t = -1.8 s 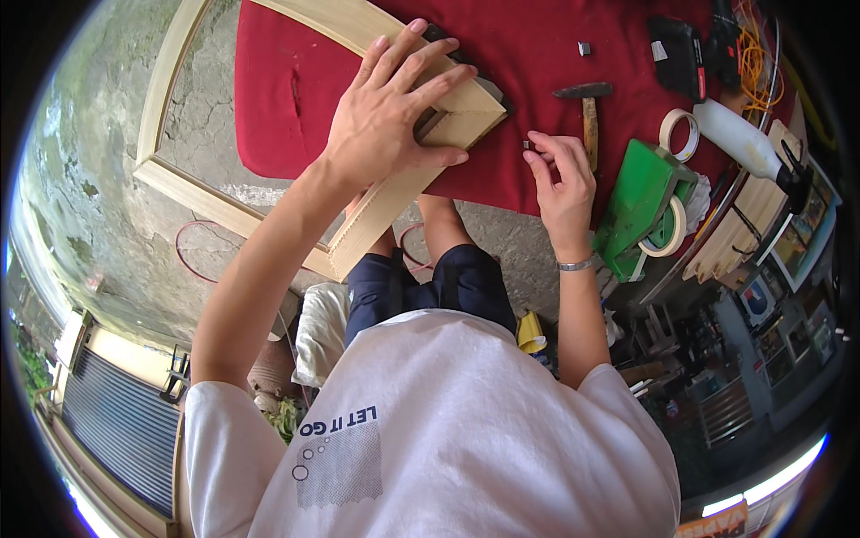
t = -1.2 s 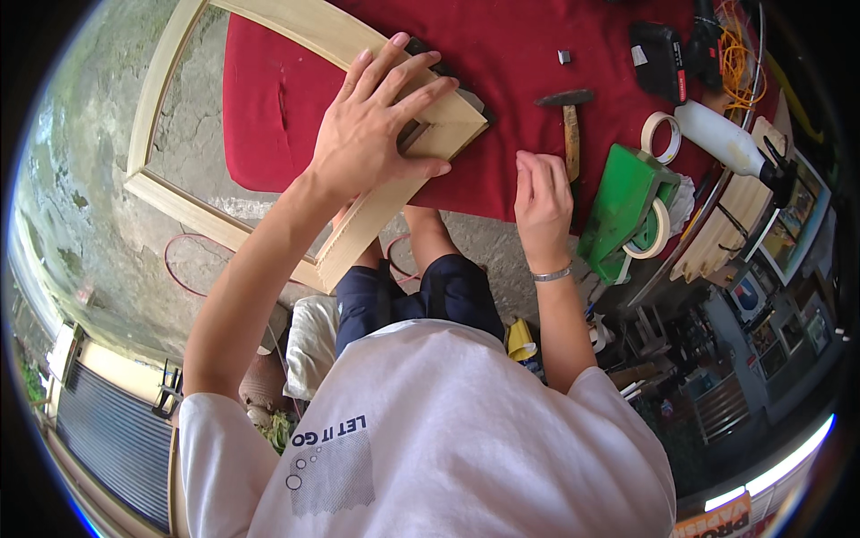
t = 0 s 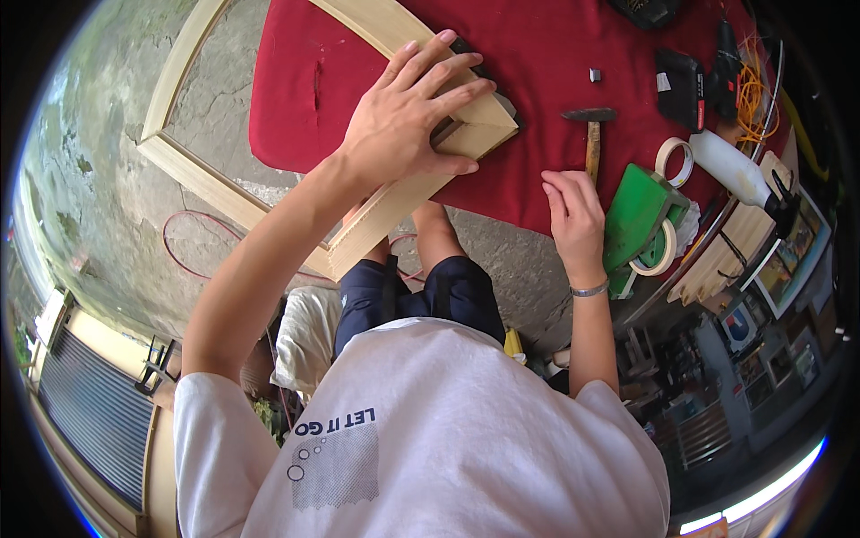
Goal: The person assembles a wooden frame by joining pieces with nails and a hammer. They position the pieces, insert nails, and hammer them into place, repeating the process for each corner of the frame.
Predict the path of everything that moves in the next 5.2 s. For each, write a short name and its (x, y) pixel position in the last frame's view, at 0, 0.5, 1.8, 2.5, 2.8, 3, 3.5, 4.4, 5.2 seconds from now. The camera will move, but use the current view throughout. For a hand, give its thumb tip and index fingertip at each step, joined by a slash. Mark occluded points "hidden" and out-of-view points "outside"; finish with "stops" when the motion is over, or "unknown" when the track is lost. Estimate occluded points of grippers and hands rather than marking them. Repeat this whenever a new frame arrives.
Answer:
light wooden picture frame: (370, 13) (382, 24) (392, 30) (392, 32) (391, 32) (393, 31) (383, 22) (393, 19) (385, 12)
wooden-handled hammer: (593, 151) (593, 151) (593, 151) (593, 151) (593, 151) (593, 151) (604, 155) (553, 171) (609, 240)
right hand: (545, 184)/(545, 171) (483, 130)/(486, 113) unknown

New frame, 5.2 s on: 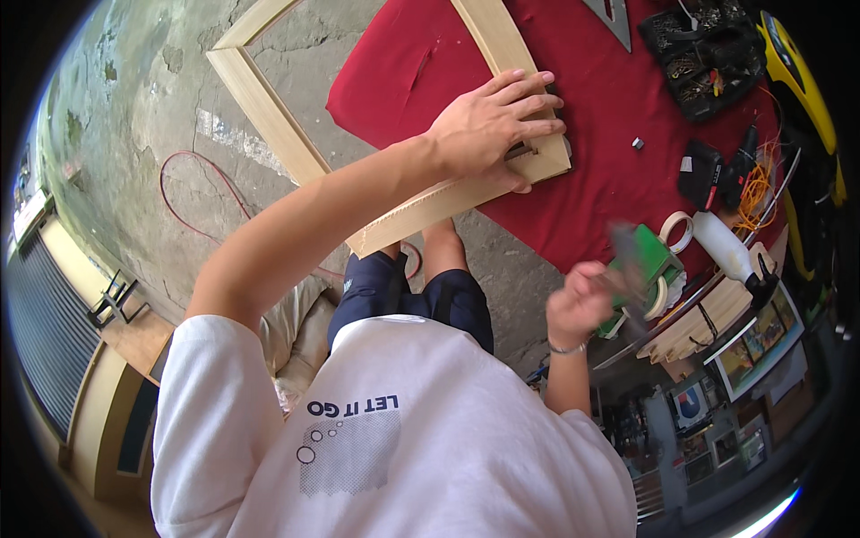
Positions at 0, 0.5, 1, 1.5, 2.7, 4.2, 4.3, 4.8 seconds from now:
light wooden picture frame: (493, 32) (490, 26) (471, 21) (476, 25) (479, 30) stops
wooden-handled hammer: (621, 278) (605, 218) (608, 204) (631, 167) stops
short strip of silver V-nails: (638, 143) (638, 143) (638, 143) (628, 136) (593, 154) stops
left hand: (525, 182)/(563, 128) (521, 179)/(563, 126) (521, 184)/(560, 131) (566, 167)/(586, 139) (580, 154)/(573, 146) (575, 158)/(569, 151) stops
right hand: (581, 261)/(582, 265) (569, 238)/(572, 250) (598, 237)/(615, 232) (616, 137)/(625, 133) (579, 161)/(590, 150) (570, 161)/(578, 151) (570, 160)/(577, 150) (596, 149)/(600, 135)

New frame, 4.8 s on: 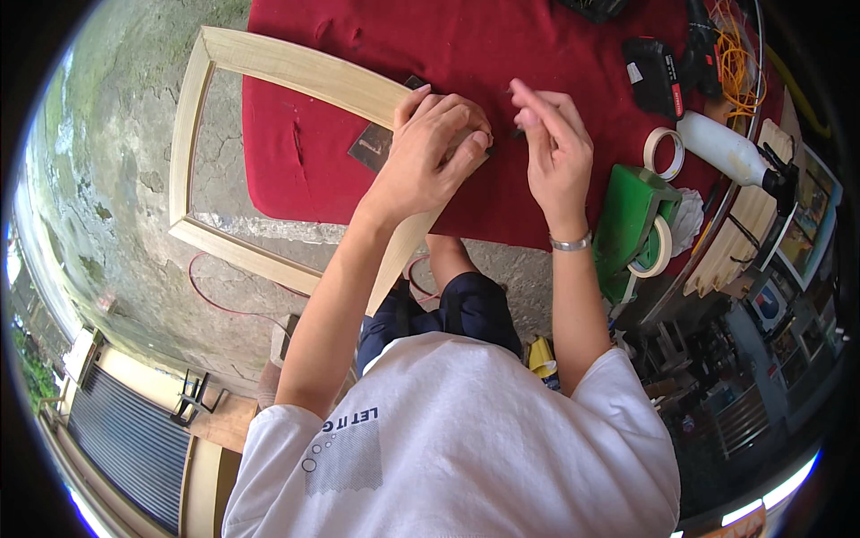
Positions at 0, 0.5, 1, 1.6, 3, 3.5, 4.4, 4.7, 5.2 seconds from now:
light wooden picture frame: (322, 78) (322, 77) (322, 77) (323, 77) (323, 75) (328, 75) (332, 69) (335, 73) (350, 80)
short strip of silver V-nails: (495, 133) (502, 126) (489, 137) (487, 141) (486, 73) stops
left hand: (485, 141)/(480, 136) (487, 139)/(482, 134) (487, 139)/(480, 132) (481, 141)/(479, 135) (482, 164)/(473, 95) (455, 188)/(452, 123) (464, 185)/(462, 123) (462, 184)/(457, 135) (472, 172)/(466, 156)
right hand: (508, 118)/(504, 101) (506, 126)/(502, 117) (495, 144)/(492, 128) (489, 146)/(488, 133) (481, 148)/(484, 141) (480, 157)/(481, 152) (485, 160)/(487, 152) stops

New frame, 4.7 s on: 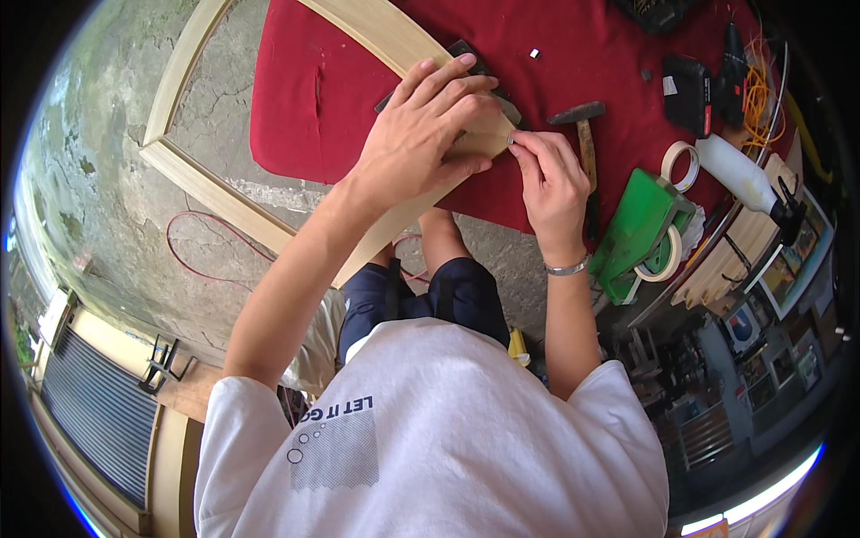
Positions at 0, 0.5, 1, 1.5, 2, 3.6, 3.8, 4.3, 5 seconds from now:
light wooden picture frame: (372, 23) (385, 34) (384, 33) (385, 33) (385, 33) (381, 36) (388, 35) (403, 36) (405, 36)
wooden-handled hammer: (587, 151) (587, 151) (587, 151) (587, 151) (587, 151) (586, 146) (596, 153) (575, 206) (557, 188)
left hand: (488, 161)/(492, 109) (499, 150)/(497, 132) (499, 147)/(499, 135) (497, 147)/(503, 133) (495, 150)/(514, 108) (492, 158)/(511, 112) stops
right hand: (515, 147)/(517, 135) (514, 143)/(521, 136) (512, 148)/(518, 139) (511, 146)/(518, 133) (512, 143)/(519, 130) (577, 160)/(593, 153) (592, 189)/(611, 189) (570, 240)/(584, 225) (565, 231)/(573, 221)

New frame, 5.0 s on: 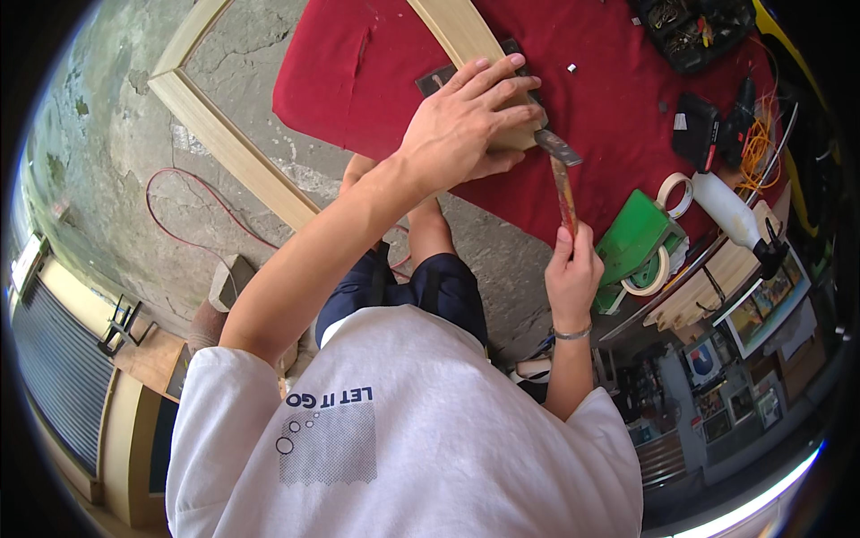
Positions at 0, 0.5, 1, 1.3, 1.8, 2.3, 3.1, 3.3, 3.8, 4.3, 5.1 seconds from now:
light wooden picture frame: (448, 22) (449, 23) (446, 18) (449, 23) (442, 19) (446, 15) outside outside (445, 46) (445, 31) outside
wooden-handled hammer: (564, 191) (627, 240) (560, 194) (638, 299) (568, 187) (559, 192) (610, 154) stops
right hand: (564, 233)/(572, 226) (576, 248)/(579, 243) (559, 232)/(566, 231) (583, 272)/(588, 257) (569, 233)/(569, 237) (558, 228)/(561, 233) (513, 149)/(517, 127) (502, 94)/(514, 74) outside (405, 214)/(407, 188) (503, 147)/(546, 126)

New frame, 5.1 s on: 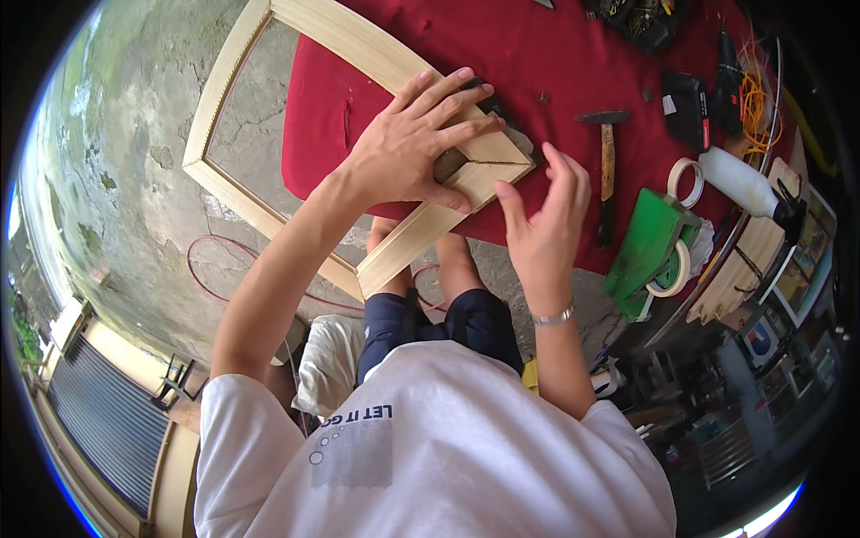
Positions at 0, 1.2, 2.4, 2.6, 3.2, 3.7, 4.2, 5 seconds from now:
light wooden picture frame: (370, 51) (396, 76) (369, 66) (367, 68) (360, 69) (357, 70) (356, 72) (390, 87)
left hand: (465, 208)/(505, 120) (427, 249)/(442, 197) (465, 209)/(503, 123) (470, 210)/(504, 122) (483, 209)/(503, 130) (481, 208)/(493, 131) (480, 205)/(497, 126) (435, 248)/(450, 192)
right hand: (496, 183)/(534, 152) (480, 182)/(510, 132) (476, 183)/(507, 129) (489, 190)/(535, 149) (401, 221)/(480, 207) (408, 213)/(478, 207) (452, 230)/(487, 205) (493, 168)/(506, 152)

